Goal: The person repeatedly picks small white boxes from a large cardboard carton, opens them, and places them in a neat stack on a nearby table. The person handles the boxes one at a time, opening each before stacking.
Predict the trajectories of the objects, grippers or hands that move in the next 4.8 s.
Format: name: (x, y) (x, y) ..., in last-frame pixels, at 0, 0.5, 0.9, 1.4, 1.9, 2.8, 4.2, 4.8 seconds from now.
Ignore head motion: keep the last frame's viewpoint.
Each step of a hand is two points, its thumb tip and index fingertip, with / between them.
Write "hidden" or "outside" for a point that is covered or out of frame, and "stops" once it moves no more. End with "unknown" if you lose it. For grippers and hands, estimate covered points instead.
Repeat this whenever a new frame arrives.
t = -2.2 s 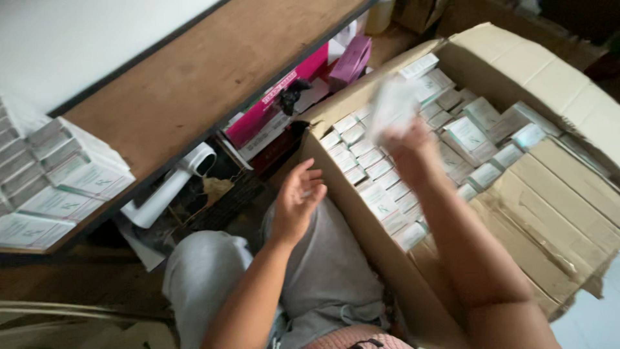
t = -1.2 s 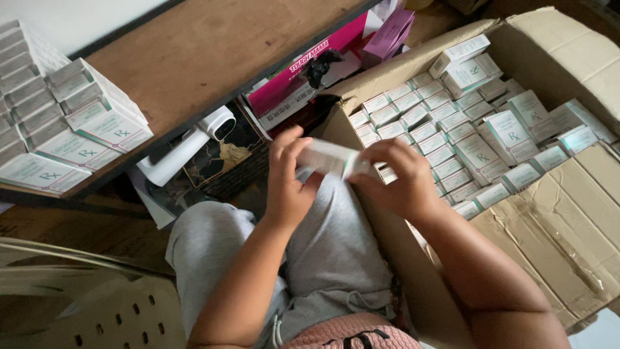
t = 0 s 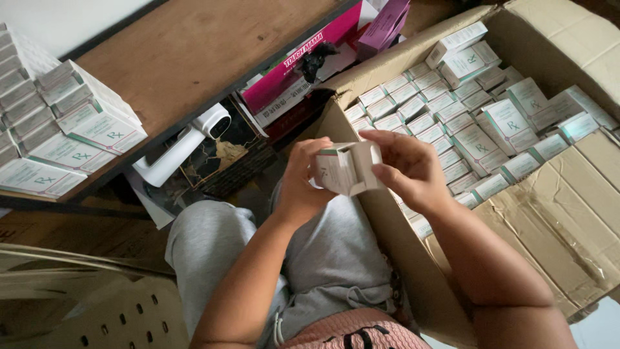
small white Rx medicine box: (344, 168) (329, 161) (252, 160) (104, 153) (106, 129) (96, 106) stops
small white Rx medicine box: (457, 43) (457, 43) (457, 43) (457, 43) (457, 43) (457, 43) (441, 61) (315, 147)
left hand: (345, 189)/(331, 143) (336, 175)/(323, 150) (278, 167)/(230, 153) (166, 179)/(103, 167) (165, 162)/(95, 148) (341, 164)/(346, 131) (409, 150)/(407, 131) (327, 163)/(307, 120)
right hand: (373, 167)/(364, 137) (355, 171)/(366, 123) (268, 162)/(270, 123) (133, 154)/(95, 130) (145, 143)/(127, 93) (343, 133)/(339, 118) (420, 79)/(480, 51) (343, 164)/(350, 151)

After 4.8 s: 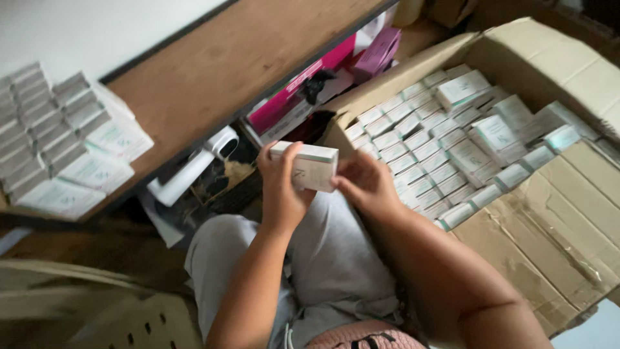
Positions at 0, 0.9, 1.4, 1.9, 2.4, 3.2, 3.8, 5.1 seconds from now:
small white Rx medicine box: (306, 166) (310, 177) (292, 175) (124, 168) (84, 168) (124, 138) stops
small white Rx medicine box: (498, 140) (498, 140) (498, 140) hidden hidden (495, 114) (342, 165) (343, 168)
left hand: (320, 180)/(298, 141) (331, 191)/(300, 155) (322, 177)/(282, 156) (199, 193)/(136, 191) (174, 205)/(135, 206) (341, 172)/(331, 158) (335, 180)/(327, 155) (328, 183)/(327, 150)
right hand: (335, 180)/(341, 168) (354, 164)/(350, 161) (319, 189)/(316, 173) (190, 157)/(162, 137) (135, 164)/(114, 123) (468, 136)/(503, 111) (347, 176)/(348, 141) (360, 174)/(357, 168)

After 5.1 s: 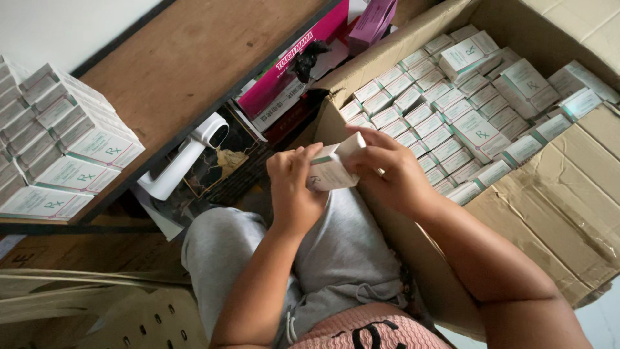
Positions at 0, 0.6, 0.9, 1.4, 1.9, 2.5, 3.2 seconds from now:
left hand: (324, 177)/(320, 143) (316, 175)/(311, 138) (316, 177)/(311, 138) (338, 175)/(319, 144) (328, 168)/(315, 145) (332, 173)/(318, 147) (326, 175)/(315, 149)
right hand: (356, 168)/(353, 162) (361, 150)/(360, 142) (349, 152)/(348, 144) (351, 163)/(373, 131) (357, 162)/(359, 156) (360, 165)/(361, 161) (354, 169)/(358, 166)

